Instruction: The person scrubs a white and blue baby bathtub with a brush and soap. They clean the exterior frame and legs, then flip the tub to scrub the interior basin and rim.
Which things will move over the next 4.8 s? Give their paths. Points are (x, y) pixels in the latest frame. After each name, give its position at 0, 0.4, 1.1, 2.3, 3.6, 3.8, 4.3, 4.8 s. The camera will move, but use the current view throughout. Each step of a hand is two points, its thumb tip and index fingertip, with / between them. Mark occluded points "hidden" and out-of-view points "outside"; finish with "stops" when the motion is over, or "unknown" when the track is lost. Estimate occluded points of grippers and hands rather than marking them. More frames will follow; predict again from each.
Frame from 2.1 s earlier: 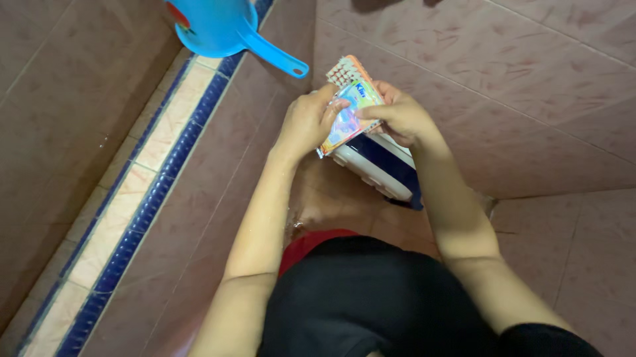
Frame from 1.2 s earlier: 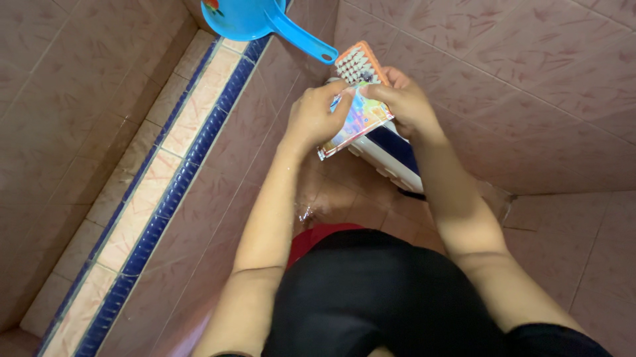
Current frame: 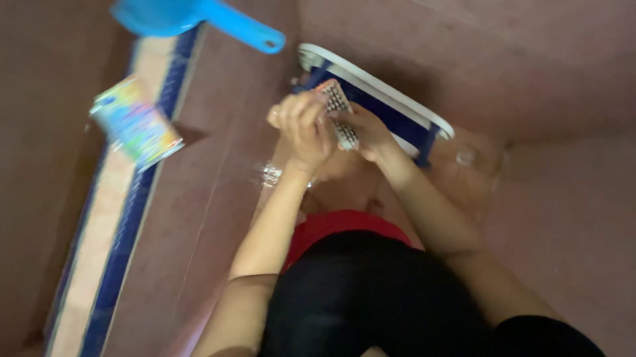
orange and white scrub brush: (337, 114) (400, 149) (394, 83) (338, 79) (302, 82) (379, 71) (342, 77) (283, 87)
white and blue baby bathtub: (376, 107) (376, 107) (343, 106) (313, 103) (312, 111) (302, 109) (305, 110) (299, 111)
left hand: (319, 108)/(316, 94) (332, 140)/(330, 125) (279, 108)/(266, 116) (313, 101)/(297, 80) (293, 96)/(280, 73) (295, 97)/(291, 84) (296, 96)/(289, 84) (292, 102)/(268, 79)
right hand: (335, 113)/(326, 109) (404, 143)/(395, 145) (386, 93)/(398, 75) (333, 93)/(333, 78) (302, 98)/(300, 86) (365, 75)/(374, 66) (335, 89)/(340, 76) (286, 99)/(283, 85)

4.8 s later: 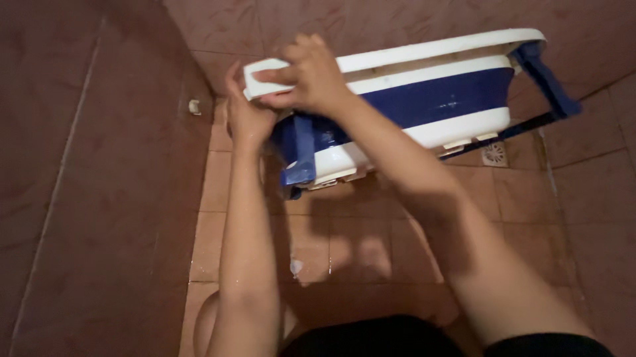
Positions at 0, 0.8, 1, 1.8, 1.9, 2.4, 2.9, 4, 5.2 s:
orange and white scrub brush: (272, 78) (290, 59) (312, 53) (285, 78) (317, 60) (362, 87) (365, 81) (389, 75) (455, 77)
white and blue baby bathtub: (389, 107) (397, 105) (398, 106) (398, 103) (398, 96) (399, 96) (399, 97) (399, 98) (409, 97)
left hand: (288, 106)/(242, 67) (246, 109)/(250, 94) (245, 107)/(248, 92) (278, 104)/(258, 79) (293, 96)/(266, 69) (315, 117)/(291, 56) (316, 116)/(289, 55) (324, 113)/(297, 57) (329, 111)/(299, 53)
right hand: (279, 100)/(273, 74) (298, 90)/(286, 56) (308, 80)/(304, 44) (289, 98)/(285, 74) (311, 92)/(317, 66) (359, 105)/(362, 89) (372, 107)/(363, 71) (369, 88)/(367, 59) (439, 92)/(453, 66)

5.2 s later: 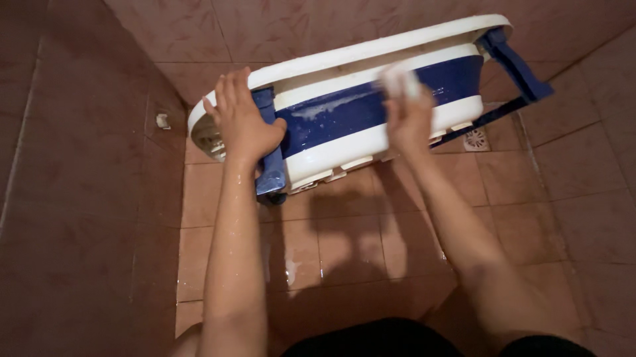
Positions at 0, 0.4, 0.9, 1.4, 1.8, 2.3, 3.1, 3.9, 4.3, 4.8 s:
orange and white scrub brush: (400, 84) (377, 83) (403, 62) (418, 57) (408, 58) (442, 60) (451, 46) (436, 51) (443, 55) (437, 52)
white and blue baby bathtub: (358, 106) (356, 110) (349, 105) (343, 107) (343, 104) (344, 110) (340, 110) stops
left hand: (281, 125)/(244, 71) (272, 132)/(244, 74) (335, 62)/(304, 61) (330, 62)/(303, 58) (328, 62)/(303, 55) (326, 65)/(303, 60) (330, 59)/(311, 66) (330, 59)/(313, 66) (329, 57)/(313, 63) (326, 60)/(310, 67)
right hand: (388, 99)/(397, 73) (370, 92)/(375, 74) (400, 82)/(388, 58) (415, 70)/(400, 47) (376, 62)/(397, 56) (410, 61)/(434, 49) (410, 56)/(432, 49) (416, 58)/(448, 39) (422, 66)/(427, 46) (420, 49)/(450, 34)

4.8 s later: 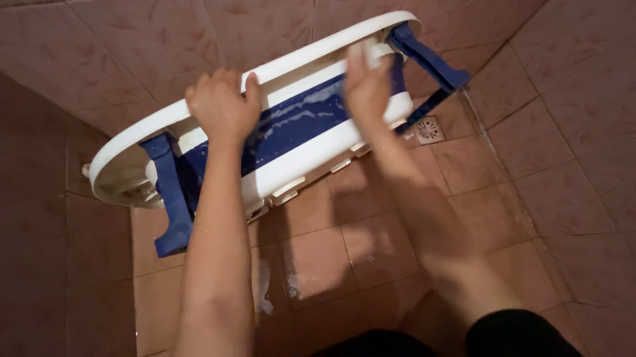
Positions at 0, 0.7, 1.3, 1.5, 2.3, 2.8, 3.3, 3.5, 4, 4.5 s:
orange and white scrub brush: (366, 58) (289, 155) (248, 157) (296, 79) (138, 130) (155, 62) (347, 15) (231, 46) (323, 23) (350, 30)
white and blue baby bathtub: (276, 125) (286, 129) (275, 123) (265, 121) (261, 119) (269, 119) (281, 114) (277, 114) (267, 114) (258, 124)
left hand: (252, 77)/(238, 87) (198, 172)/(144, 132) (183, 172)/(156, 160) (182, 179)/(167, 184) (144, 192)/(173, 189) (139, 161)/(112, 146) (157, 109)/(153, 70) (208, 94)/(193, 75) (239, 80)/(229, 65) (244, 74)/(240, 70)
right hand: (349, 56)/(375, 39) (293, 164)/(300, 140) (254, 166)/(254, 141) (271, 96)/(284, 65) (142, 167)/(116, 134) (146, 88)/(137, 47) (318, 3)/outside (226, 59)/(242, 46) (306, 30)/(323, 12) (333, 32)/(355, 15)

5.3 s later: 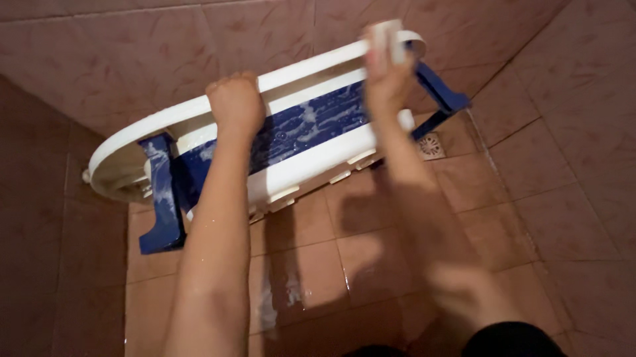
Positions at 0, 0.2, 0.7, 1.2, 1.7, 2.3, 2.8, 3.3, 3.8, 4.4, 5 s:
orange and white scrub brush: (386, 45) (398, 79) (363, 76) (361, 101) (390, 97) (397, 121) (449, 174) (500, 200) (498, 167) (396, 250) (369, 257)
white and blue baby bathtub: (276, 129) (281, 127) (279, 131) (274, 133) (280, 136) (285, 150) (353, 225) (383, 263) (399, 256) (350, 208) (316, 249)
left hand: (251, 92)/(250, 87) (252, 87)/(253, 84) (264, 94)/(255, 84) (271, 97)/(255, 86) (291, 99)/(250, 105) (299, 117)/(260, 124) (366, 248)/(346, 231) (374, 276)/(367, 262) (359, 313)/(356, 276) (323, 282)/(327, 276) (273, 321)/(280, 314)
right hand: (369, 51)/(388, 28) (384, 86)/(401, 67) (359, 73)/(377, 57) (357, 103)/(366, 80) (368, 112)/(377, 91) (386, 124)/(404, 100) (422, 160)/(432, 136) (496, 187)/(485, 188) (505, 157)/(478, 161) (394, 253)/(388, 222) (367, 260)/(355, 234)

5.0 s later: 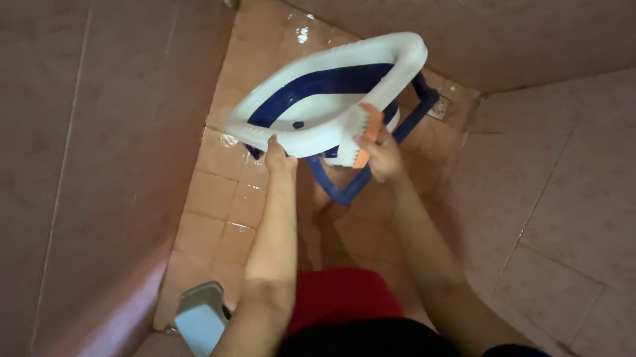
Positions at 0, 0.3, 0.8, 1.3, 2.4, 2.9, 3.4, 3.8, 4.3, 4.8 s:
orange and white scrub brush: (360, 136) (304, 167) (238, 182) (217, 193) (274, 152) (321, 135) (307, 138) (268, 165) (239, 197) (169, 179)
white and blue baby bathtub: (328, 101) (297, 103) (267, 118) (259, 128) (221, 137) (216, 134) (205, 121) (195, 146) (199, 150) (204, 154)
left hand: (274, 133)/(281, 131) (272, 158)/(280, 159) (234, 184)/(240, 169) (240, 201)/(242, 187) (194, 209)/(197, 200) (185, 198)/(196, 194) (241, 154)/(239, 160) (203, 191)/(201, 193) (187, 201)/(185, 201) (203, 210)/(193, 196)
right hand: (356, 138)/(361, 112) (296, 173)/(298, 154) (248, 198)/(233, 173) (222, 198)/(203, 192) (268, 165)/(256, 160) (306, 145)/(300, 130) (300, 142)/(300, 126) (254, 175)/(242, 163) (245, 196)/(235, 186) (172, 191)/(152, 170)

